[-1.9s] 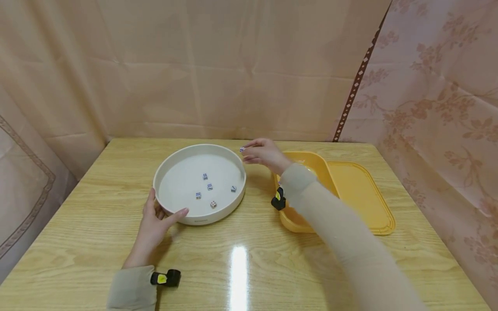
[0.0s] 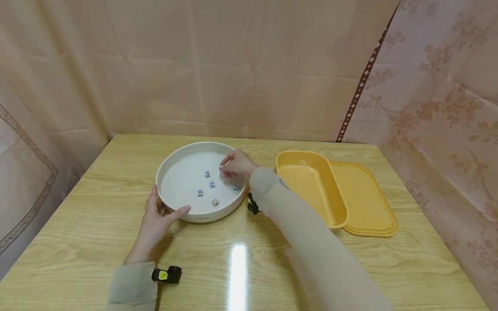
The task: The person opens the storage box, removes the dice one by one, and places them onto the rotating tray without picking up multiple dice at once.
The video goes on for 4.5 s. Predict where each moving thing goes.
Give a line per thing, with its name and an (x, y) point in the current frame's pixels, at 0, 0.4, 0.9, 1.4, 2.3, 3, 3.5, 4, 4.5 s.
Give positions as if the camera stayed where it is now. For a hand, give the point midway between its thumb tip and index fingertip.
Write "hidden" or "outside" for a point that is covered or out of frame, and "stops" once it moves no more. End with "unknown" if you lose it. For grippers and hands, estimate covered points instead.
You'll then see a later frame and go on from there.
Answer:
right hand: (222, 169) (222, 170) (221, 166) (227, 150) (269, 138) (289, 151) (291, 162) (287, 170) (283, 179)

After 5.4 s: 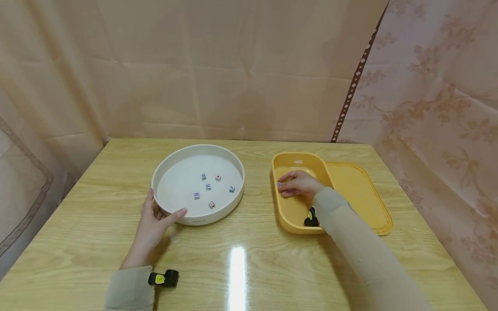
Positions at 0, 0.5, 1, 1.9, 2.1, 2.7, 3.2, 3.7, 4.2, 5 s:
small white die: (279, 184) (279, 184) (279, 182) (281, 167) (278, 159) (263, 146) (244, 142) (226, 148) (209, 158) (194, 174)
right hand: (279, 185) (279, 186) (279, 185) (281, 168) (278, 161) (264, 148) (245, 145) (227, 150) (210, 160) (195, 176)

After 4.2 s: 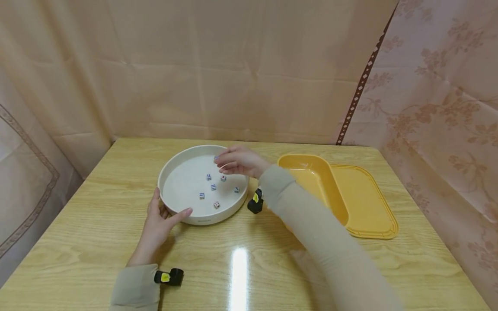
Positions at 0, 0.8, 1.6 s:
small white die: (216, 158) (201, 173) (199, 179)
right hand: (217, 160) (201, 176) (199, 182)

